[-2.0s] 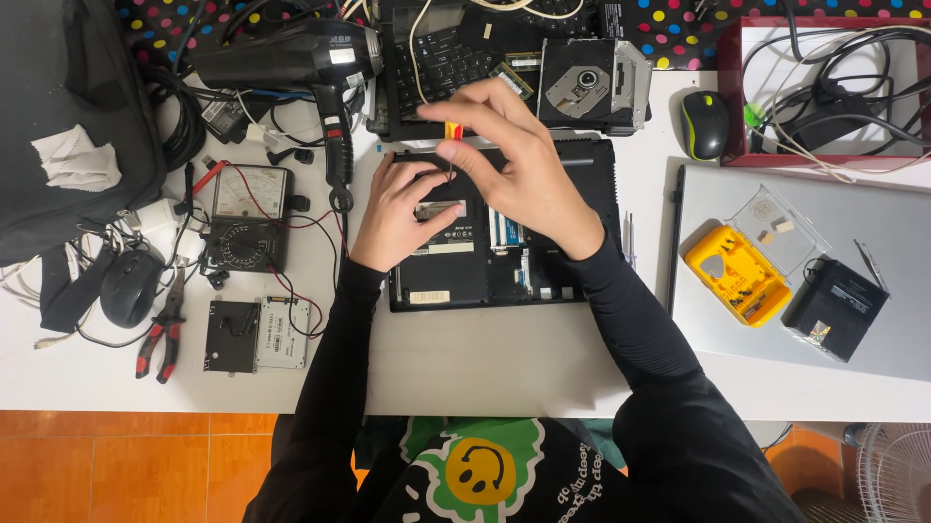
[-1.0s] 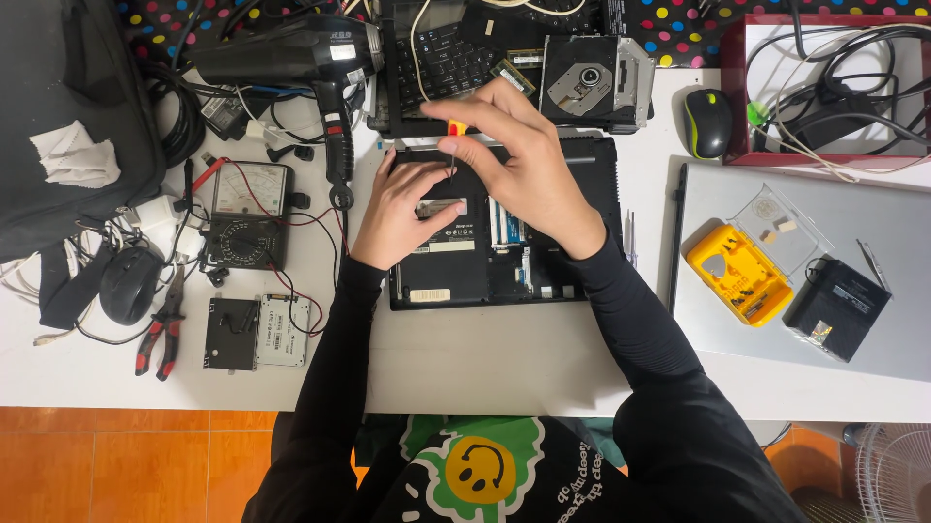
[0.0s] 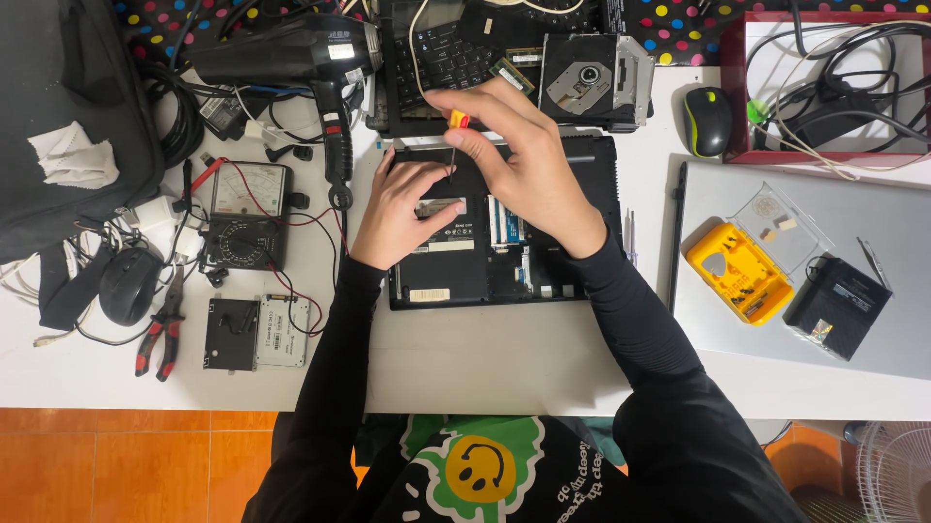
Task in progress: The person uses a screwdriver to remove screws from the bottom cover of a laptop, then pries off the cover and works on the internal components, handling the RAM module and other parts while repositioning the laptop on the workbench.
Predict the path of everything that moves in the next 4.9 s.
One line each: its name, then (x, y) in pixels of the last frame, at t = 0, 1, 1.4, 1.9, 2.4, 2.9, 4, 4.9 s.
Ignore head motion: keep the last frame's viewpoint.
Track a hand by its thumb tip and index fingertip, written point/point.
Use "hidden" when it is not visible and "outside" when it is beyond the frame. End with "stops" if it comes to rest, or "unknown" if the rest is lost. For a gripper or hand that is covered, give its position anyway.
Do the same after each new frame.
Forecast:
yellow and red screwdriver: (457, 131) (460, 134) (460, 129) (461, 134) (458, 135) (465, 132) (470, 122) (476, 116)
left hand: (462, 209)/(450, 172) (462, 209)/(451, 172) (463, 211)/(451, 172) (463, 210)/(451, 173) (462, 210)/(449, 174) (463, 213)/(442, 159) (464, 215)/(441, 159) (435, 222)/(395, 142)
right hand: (448, 139)/(433, 99) (445, 139)/(433, 100) (452, 133)/(437, 93) (445, 140)/(437, 105) (446, 142)/(433, 98) (451, 137)/(442, 100) (466, 114)/(459, 82) (475, 104)/(487, 74)

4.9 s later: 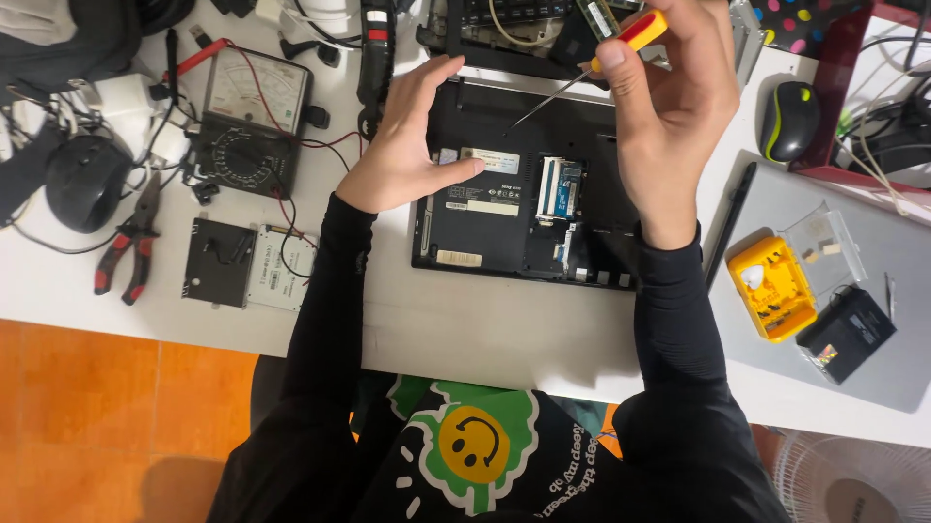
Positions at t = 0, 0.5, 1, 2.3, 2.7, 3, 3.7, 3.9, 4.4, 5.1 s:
yellow and red screwdriver: (599, 61) (590, 65) (581, 74) (562, 81) (557, 88) (561, 84) (566, 87) (554, 89) (560, 80) (560, 75)
left hand: (480, 169)/(457, 60) (487, 168)/(473, 64) (490, 170)/(465, 55) (502, 164)/(495, 98) stops
right hand: (603, 45)/(636, 9) (587, 53)/(620, 10) (589, 63)/(607, 8) (549, 74)/(555, 29) (550, 77)/(555, 29) (561, 66)/(558, 23) (572, 68)/(571, 23) (537, 88)/(550, 48) (556, 70)/(566, 14) (560, 60)/(565, 17)

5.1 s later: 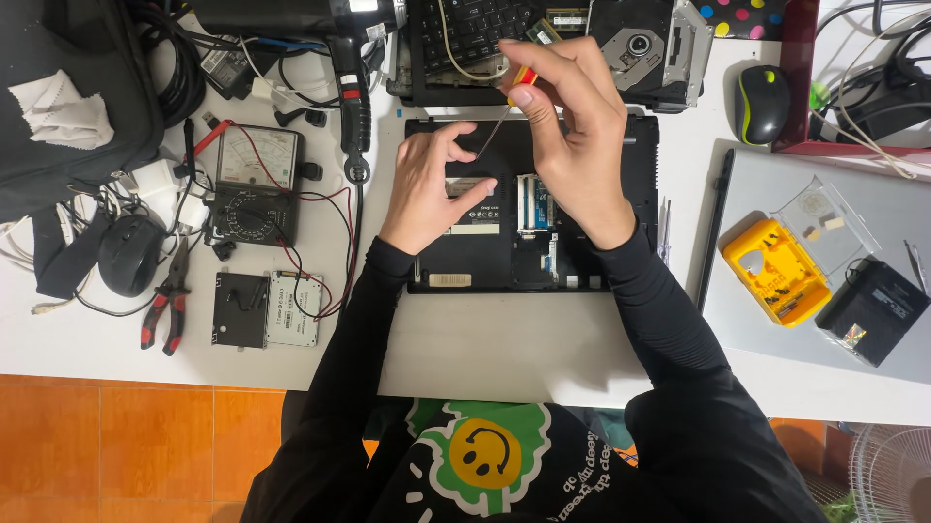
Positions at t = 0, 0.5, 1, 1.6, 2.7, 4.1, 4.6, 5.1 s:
yellow and red screwdriver: (514, 96) (510, 105) (501, 113) (510, 106) (505, 111) (504, 117) (498, 123) (500, 108)
right hand: (512, 83)/(506, 45) (514, 89)/(497, 55) (494, 110)/(487, 71) (513, 98)/(500, 53) (479, 114)/(491, 74) (499, 110)/(475, 80) (488, 120)/(472, 81) (508, 97)/(493, 68)

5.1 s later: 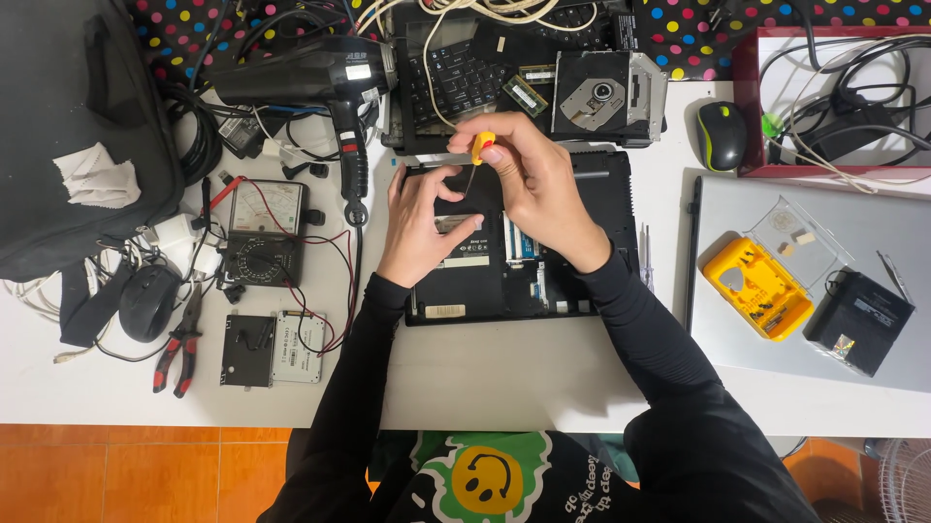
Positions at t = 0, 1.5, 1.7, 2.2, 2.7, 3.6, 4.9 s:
right hand: (483, 144)/(468, 123) (462, 166)/(457, 139) (475, 157)/(459, 134) (465, 162)/(449, 131) (463, 166)/(450, 137) (467, 167)/(453, 144) (471, 160)/(452, 125)

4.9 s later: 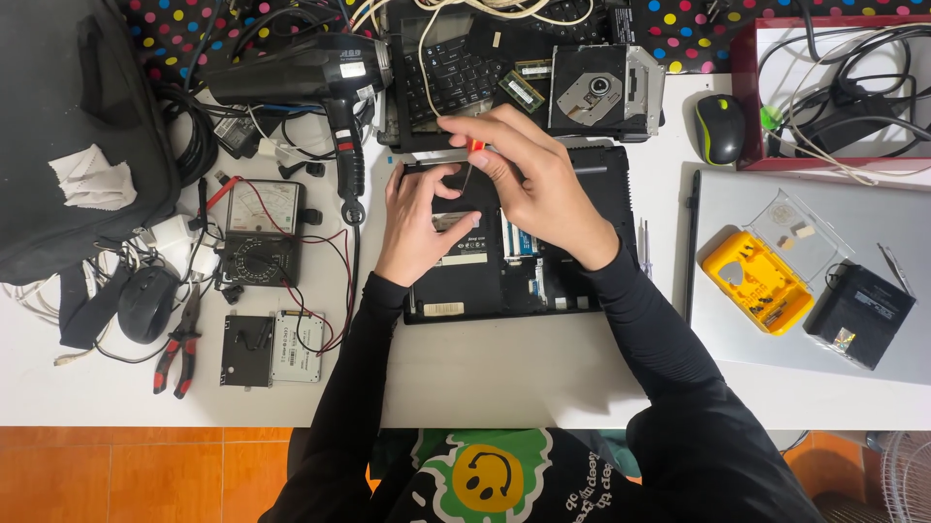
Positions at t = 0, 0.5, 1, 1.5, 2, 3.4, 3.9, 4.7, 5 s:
right hand: (468, 158)/(448, 123) (459, 158)/(435, 125) (449, 182)/(434, 151) (461, 171)/(440, 146) (460, 165)/(435, 135) (457, 166)/(441, 136) (459, 166)/(444, 144) stops

